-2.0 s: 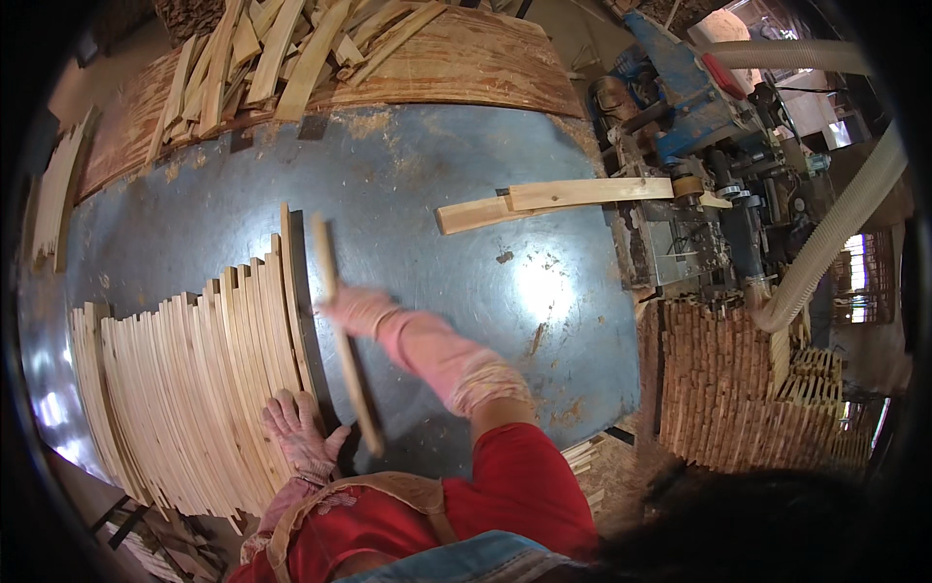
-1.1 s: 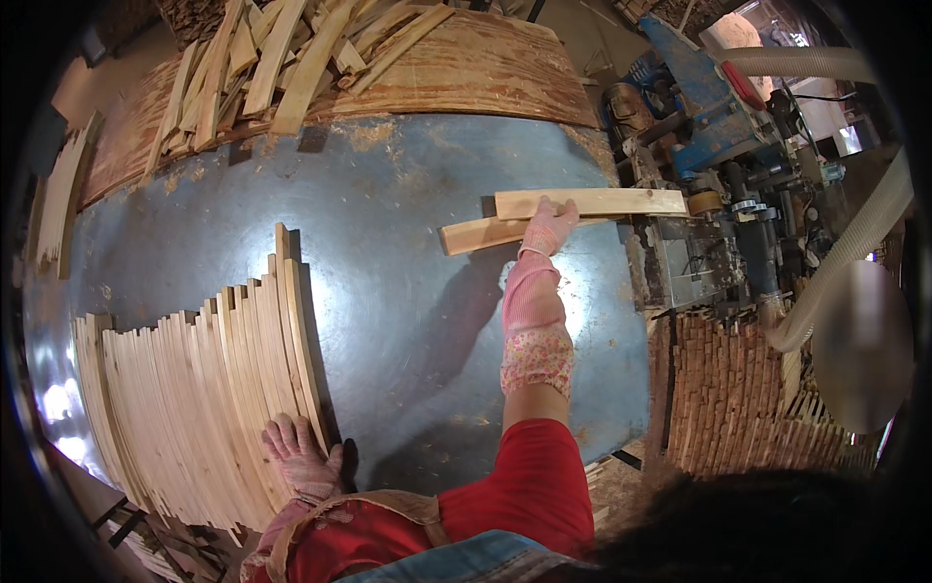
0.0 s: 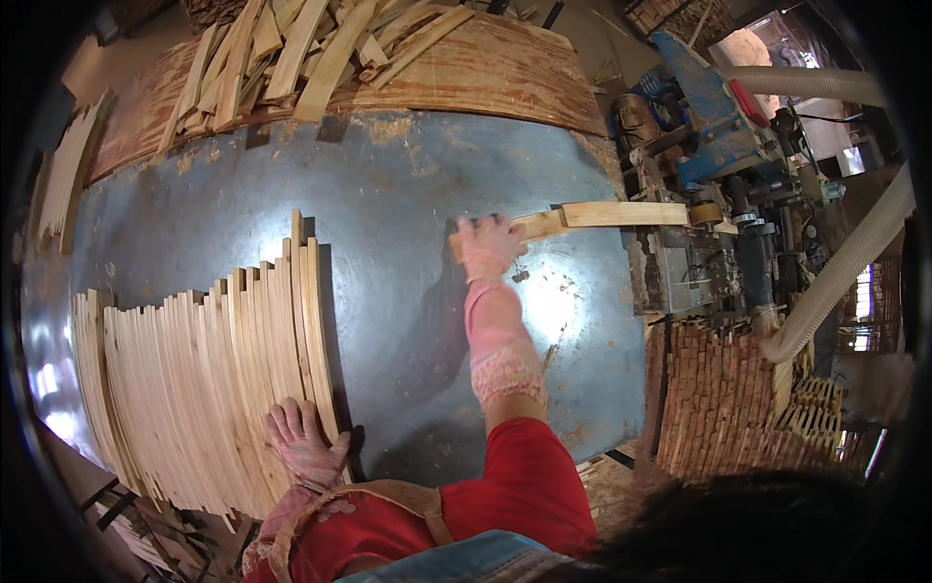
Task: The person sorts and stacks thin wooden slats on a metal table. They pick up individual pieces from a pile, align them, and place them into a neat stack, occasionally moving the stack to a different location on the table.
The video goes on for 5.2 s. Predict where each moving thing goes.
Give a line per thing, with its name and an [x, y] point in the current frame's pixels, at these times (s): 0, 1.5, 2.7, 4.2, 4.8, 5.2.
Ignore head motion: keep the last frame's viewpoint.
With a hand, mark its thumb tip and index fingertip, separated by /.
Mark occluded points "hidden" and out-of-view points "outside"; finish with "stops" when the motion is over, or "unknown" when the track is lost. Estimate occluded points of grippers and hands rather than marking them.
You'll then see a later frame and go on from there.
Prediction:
stack of thin wooden slats: [255, 379] [255, 379] [263, 419] [245, 435] [267, 406] [258, 436]
flat wooden slat: [524, 229] [360, 327] [142, 495] hidden hidden hidden
left hand: [345, 440]/[306, 402] [380, 374]/[359, 359] [183, 449]/[176, 429] [229, 510]/[216, 511] [208, 383]/[203, 363] [222, 425]/[223, 400]
right hand: [466, 225]/[485, 226] [493, 219]/[485, 222] [376, 412]/[404, 382] [360, 410]/[380, 384] [350, 297]/[363, 282] [355, 319]/[348, 313]

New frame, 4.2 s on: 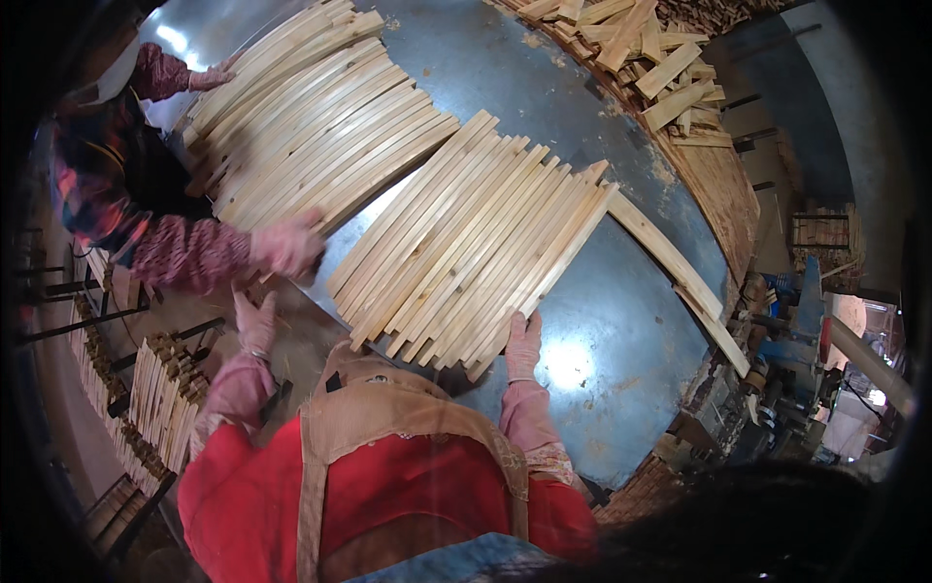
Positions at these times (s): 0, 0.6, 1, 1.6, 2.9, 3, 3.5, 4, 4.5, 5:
stack of thin wooden slats: [466, 248] [488, 251] [478, 263] [525, 114] [367, 238] [370, 233] [297, 147] [280, 125] [295, 127] [286, 129]
left hand: [276, 291]/[254, 280] [417, 183]/[409, 166] [412, 223]/[411, 206] [322, 123]/[359, 43] [290, 227]/[301, 214] [286, 247]/[294, 219] [222, 202]/[234, 161] [192, 158]/[209, 131] [219, 159]/[231, 148] [220, 163]/[233, 145]
right hand: [519, 311]/[534, 307] [580, 238]/[580, 236] [576, 253]/[557, 245] [617, 231]/[649, 201] [450, 307]/[466, 293] [452, 299]/[468, 283] [388, 204]/[403, 192] [374, 185]/[393, 188] [379, 189]/[395, 199] [356, 188]/[377, 194]

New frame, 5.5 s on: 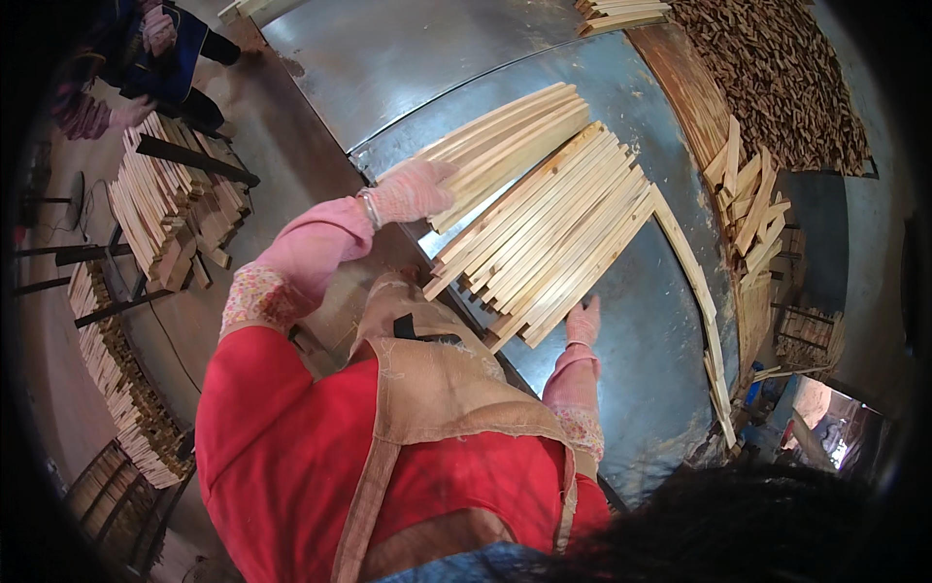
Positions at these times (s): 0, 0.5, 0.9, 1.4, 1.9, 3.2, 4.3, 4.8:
stack of thin wooden slats: [553, 233] [553, 233] [553, 233] [553, 233] [553, 233] [553, 233] [502, 169] [502, 170]
small group of wooden slats: [495, 149] [477, 154] [477, 154] [477, 154] [477, 154] [514, 167] hidden hidden
small bundle of wooden slats: hidden [574, 238] [629, 272] [583, 290] [623, 299] [573, 325] [591, 369] [588, 359]
brownish wooden slat: hidden hidden [511, 202] [523, 184] [638, 100] [505, 183] hidden hidden
left hand: [445, 197]/[449, 168] [500, 253]/[519, 239] [449, 286]/[427, 276] [495, 232]/[490, 206] [643, 78]/[641, 63] [481, 210]/[471, 153] [467, 208]/[462, 164] [509, 248]/[486, 208]
right hand: [577, 295]/[592, 292] [602, 216]/[617, 186] [604, 301]/[628, 295] [565, 315]/[590, 302] [590, 348]/[652, 301] [567, 328]/[585, 336] [582, 375]/[587, 372] [580, 375]/[593, 366]

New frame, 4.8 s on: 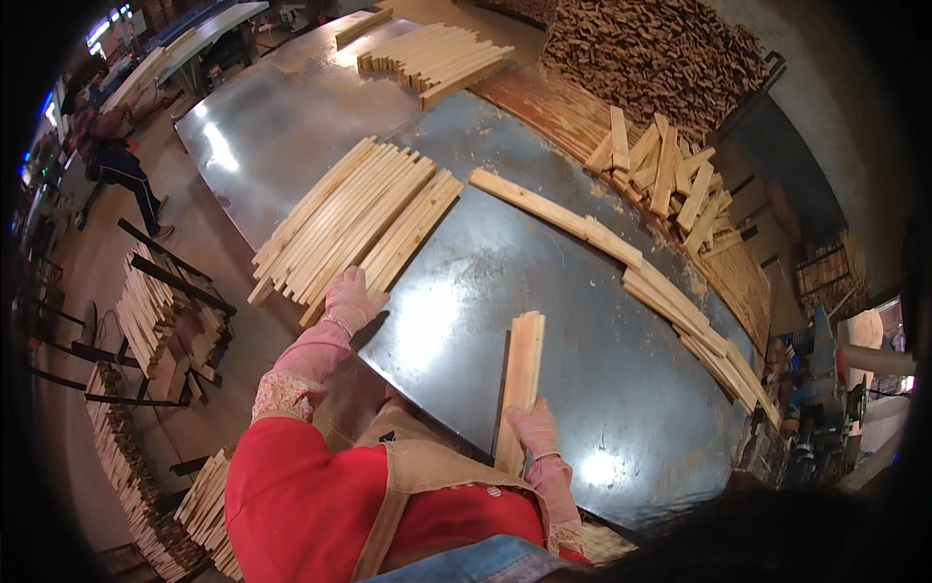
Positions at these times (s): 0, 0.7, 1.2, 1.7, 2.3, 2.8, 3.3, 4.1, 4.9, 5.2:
small bundle of wooden slats: [520, 391] [461, 327] [547, 314] [636, 441] [574, 577] [574, 564] hidden hidden hidden hidden
narrow wooden slat: hidden [385, 267] [535, 280] [649, 430] hidden hidden hidden hidden hidden hidden
long wooden slat with knots: [542, 207] [542, 207] [542, 207] [542, 207] [542, 207] [542, 207] [542, 207] [542, 207] [537, 267] [530, 279]
long rough-ended wooden slat: hidden hidden hidden hidden hidden hidden [670, 290] [641, 260] [615, 247] [639, 259]
left hand: [383, 295]/[358, 268] [360, 282]/[368, 262] [486, 335]/[498, 305] [589, 468]/[612, 448] [559, 582]/[566, 578] [545, 539]/[545, 528] [561, 499]/[565, 484] [396, 301]/[395, 275] [527, 258]/[539, 250] [523, 283]/[533, 270]
right hand: [510, 407]/[536, 399] [455, 340]/[483, 334] [545, 298]/[568, 311] [648, 433]/[645, 437] [593, 578]/outside [589, 570]/[571, 581] [587, 513]/[582, 516] [594, 253]/[600, 226] [637, 265]/[644, 255] [649, 283]/[654, 289]

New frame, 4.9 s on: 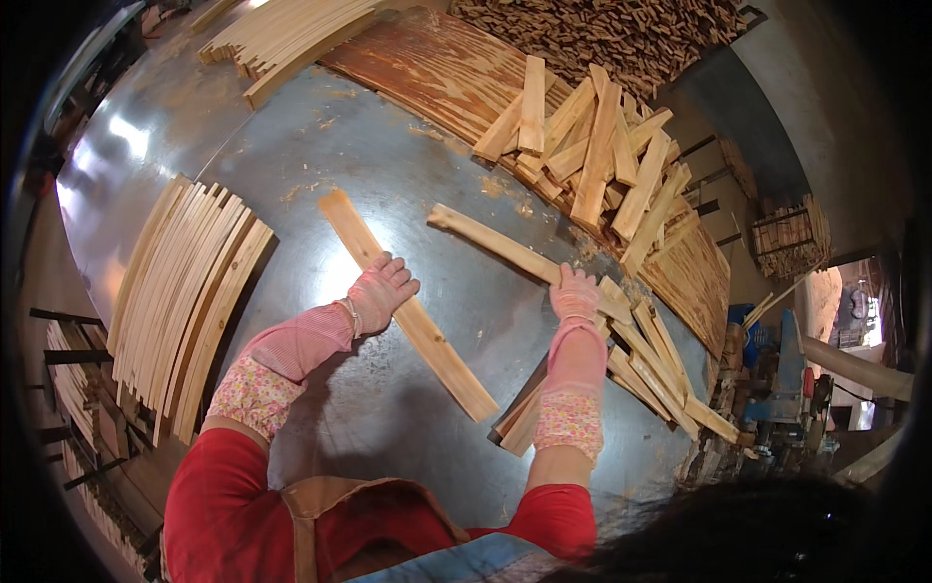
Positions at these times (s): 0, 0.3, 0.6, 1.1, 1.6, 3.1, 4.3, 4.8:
long wooden slat with knots: [408, 309] [385, 348] [378, 373] [522, 473] [561, 517] [552, 579] [517, 581] hidden
long rough-ended wooden slat: [524, 258] [555, 286] [582, 420] [545, 534] [562, 567] outside hidden hidden
left hand: [393, 301]/[410, 285] [377, 353]/[389, 333] [343, 386]/[345, 354] [459, 503]/[463, 465] [515, 549]/[518, 517] outside/[535, 579] outside/[474, 577] outside/[479, 567]
right hand: [554, 286]/[566, 268] [565, 328]/[574, 328] [572, 453]/[571, 442] [523, 545]/[537, 525] outside/[515, 567] outside [512, 582]/[505, 582] outside

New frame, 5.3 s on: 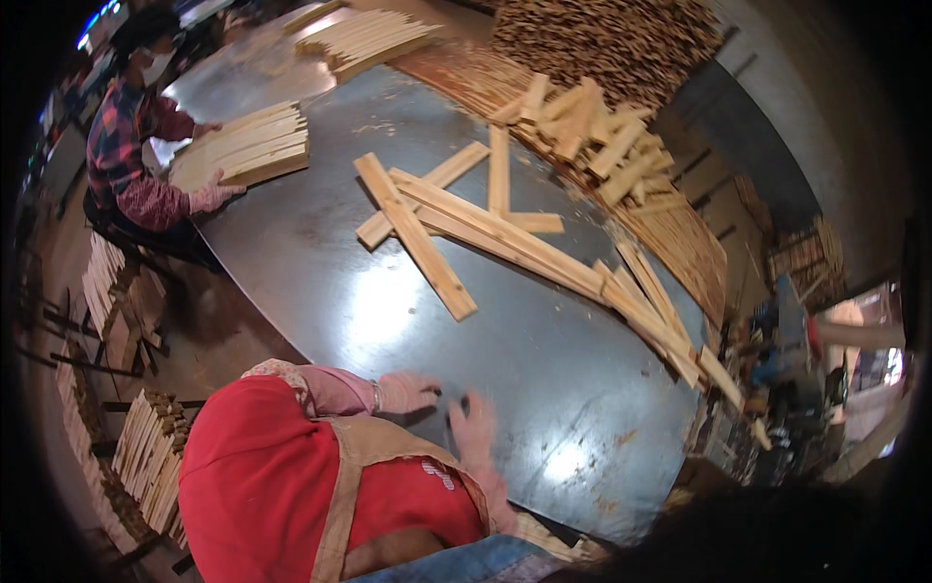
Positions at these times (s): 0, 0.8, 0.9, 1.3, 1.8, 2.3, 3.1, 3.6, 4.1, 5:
thin wooden slat: [415, 238] [356, 209] [357, 206] [364, 210] [334, 179] [325, 169] stops
long wooden slat: [495, 226] [459, 215] [430, 193] [375, 218] [329, 201] [320, 181] [313, 187] stops
short wooden slat: [498, 172] [498, 172] [498, 172] [505, 168] [492, 251] [484, 253] [641, 134] hidden hidden hidden
wide pale wooden slat: [425, 189] [425, 189] [425, 189] [425, 189] [425, 189] [425, 189] [456, 215] [390, 241] [381, 258] [329, 194]
tan wooden slat: [517, 223] [517, 223] [517, 223] [517, 223] [517, 223] [517, 223] [517, 223] [422, 246] [403, 257] [449, 269]
smooth wooden slat: [502, 251] [502, 251] [502, 251] [502, 251] [502, 251] [502, 251] [502, 251] [487, 354] [421, 267] [408, 253]
left hand: [436, 399]/[439, 388] [336, 246]/[350, 267] [332, 246]/[352, 269] [350, 244]/[376, 257] [316, 231]/[309, 224] [319, 224]/[314, 196] [415, 265]/[419, 231] [366, 269]/[385, 288] [371, 287]/[377, 291] [304, 242]/[301, 213]
right hand: [453, 403]/[468, 394] [504, 254]/[517, 233] [461, 235]/[475, 227] [484, 207]/[504, 201] [468, 304]/[463, 298] [446, 306]/[457, 298] [601, 197]/[633, 203] [489, 350]/[529, 360] [423, 253]/[455, 253] [405, 247]/[424, 252]

